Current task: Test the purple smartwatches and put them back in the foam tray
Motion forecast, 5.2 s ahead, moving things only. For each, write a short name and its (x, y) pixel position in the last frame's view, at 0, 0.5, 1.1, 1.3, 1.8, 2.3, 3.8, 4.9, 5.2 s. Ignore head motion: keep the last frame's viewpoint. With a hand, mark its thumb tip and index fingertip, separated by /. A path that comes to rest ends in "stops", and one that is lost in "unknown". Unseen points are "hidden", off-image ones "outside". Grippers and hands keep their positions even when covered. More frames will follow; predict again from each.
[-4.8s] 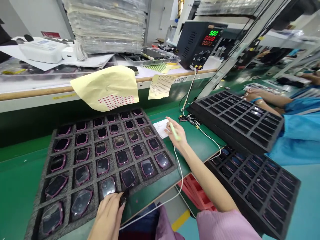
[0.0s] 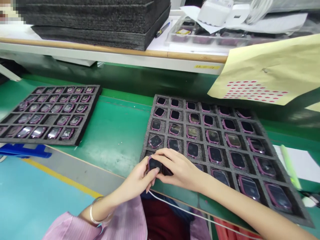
black charging puck with white cable: hidden hidden hidden hidden hidden hidden hidden (146, 174) (137, 175)
purple smartwatch: (155, 165) (155, 167) (157, 168) (159, 166) (157, 168) (154, 169) (156, 171) (158, 162) (154, 162)
left hand: (160, 167)/(160, 162) (161, 169)/(158, 170) (161, 172)/(160, 165) (164, 181)/(163, 168) (160, 169)/(160, 166) (158, 168)/(159, 168) (158, 171)/(158, 171) (153, 182)/(154, 173) (145, 183)/(145, 175)
right hand: (158, 171)/(150, 159) (158, 173)/(152, 160) (159, 173)/(155, 160) (160, 172)/(156, 157) (157, 174)/(154, 160) (156, 175)/(154, 158) (157, 178)/(154, 159) (155, 173)/(153, 154) (159, 171)/(159, 154)

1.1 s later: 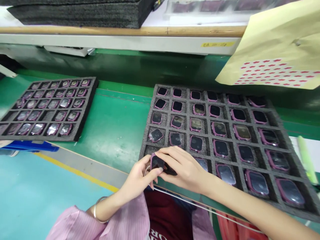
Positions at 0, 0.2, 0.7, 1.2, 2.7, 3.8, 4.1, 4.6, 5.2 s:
black charging puck with white cable: hidden hidden hidden hidden hidden (146, 170) (137, 171) (160, 164) hidden
purple smartwatch: (158, 163) (160, 161) (157, 163) (155, 164) (156, 166) (158, 157) (155, 157) stops
purple smartwatch: hidden hidden hidden hidden hidden hidden hidden (180, 163) (168, 169)
left hand: (162, 168)/(161, 160) (164, 177)/(164, 163) (161, 165)/(161, 161) (158, 164)/(160, 163) (158, 167)/(159, 166) (153, 179)/(154, 169) (144, 179)/(145, 170) (166, 178)/(168, 166) (175, 172)/(173, 166)
right hand: (160, 169)/(155, 156) (161, 168)/(156, 153) (158, 170)/(153, 156) (156, 171)/(153, 153) (157, 174)/(153, 155) (155, 169)/(152, 149) (160, 166)/(159, 149) (176, 167)/(176, 156) (173, 175)/(165, 160)

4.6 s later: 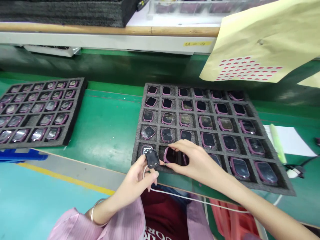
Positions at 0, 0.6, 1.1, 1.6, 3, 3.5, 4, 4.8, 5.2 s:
purple smartwatch: (171, 156) (161, 162) (163, 165) (164, 165) (171, 159) stops
purple smartwatch: (190, 156) (190, 156) (190, 156) hidden (177, 175) (182, 172) stops
left hand: (158, 170)/(160, 160) (167, 164)/(165, 159) (167, 165)/(166, 163) (168, 174)/(165, 160) (187, 181)/(176, 166) (191, 176)/(188, 168) (189, 176)/(188, 174) (190, 180)/(189, 174) (190, 177)/(190, 171)
right hand: (168, 160)/(167, 149) (165, 168)/(156, 154) (164, 171)/(159, 154) (167, 171)/(163, 154) (185, 187)/(180, 169) (185, 178)/(179, 163) (182, 178)/(178, 163) (183, 180)/(180, 165) (185, 180)/(183, 166)

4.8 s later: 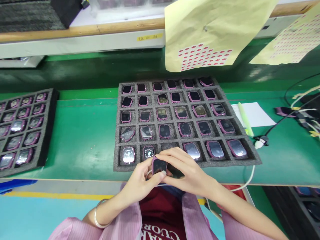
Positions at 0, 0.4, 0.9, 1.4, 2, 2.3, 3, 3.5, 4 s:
purple smartwatch: (159, 166) (159, 166) (161, 167) (160, 167) (162, 167) (163, 177) (163, 165) (162, 159) (162, 159)
left hand: (166, 171)/(168, 165) (167, 169)/(168, 162) (163, 166)/(164, 179) (164, 167)/(164, 174) (167, 169)/(167, 170) (164, 177)/(167, 186) (168, 170)/(167, 161) (175, 168)/(176, 168) (178, 180)/(177, 173)
right hand: (161, 172)/(156, 159) (162, 172)/(157, 160) (169, 167)/(159, 156) (165, 178)/(157, 157) (164, 176)/(158, 154) (173, 184)/(162, 166) (166, 171)/(161, 154) (191, 158)/(182, 148) (189, 166)/(186, 150)

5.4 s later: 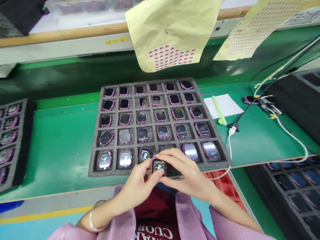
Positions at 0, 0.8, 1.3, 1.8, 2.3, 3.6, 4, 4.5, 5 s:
purple smartwatch: (159, 167) (166, 156) (169, 151) stops
purple smartwatch: (190, 152) (191, 153) (178, 163) (176, 163) (179, 165) hidden hidden hidden hidden
purple smartwatch: (210, 151) (210, 151) (210, 151) (210, 151) (210, 151) (183, 161) (177, 161) stops
left hand: (162, 171)/(162, 169) (184, 175)/(180, 163) (185, 176)/(182, 163) (182, 167)/(177, 169) (184, 171)/(181, 166) (191, 184)/(187, 161) (184, 162)/(183, 164) (184, 162)/(181, 165) (184, 164)/(180, 166)
right hand: (162, 173)/(157, 156) (189, 160)/(185, 146) (177, 169)/(171, 152) (174, 175)/(172, 152) (182, 172)/(179, 151) (187, 169)/(181, 154) (176, 168)/(177, 151) stops

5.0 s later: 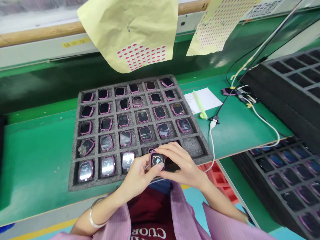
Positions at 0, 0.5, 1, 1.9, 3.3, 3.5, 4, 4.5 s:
purple smartwatch: (158, 161) (160, 161) (193, 145) (191, 146) stops
purple smartwatch: (183, 125) (183, 125) (183, 125) (183, 125) (159, 158) (156, 157) (156, 160) (156, 160)
left hand: (163, 163)/(162, 165) (166, 167)/(165, 162) (171, 171)/(167, 162) (169, 175)/(166, 163) (167, 168)/(166, 158) (164, 162)/(164, 159) stops
right hand: (157, 169)/(155, 151) (162, 172)/(159, 152) (195, 153)/(190, 142) (187, 142)/(181, 134) (161, 165)/(151, 147) (158, 166)/(150, 149) stops

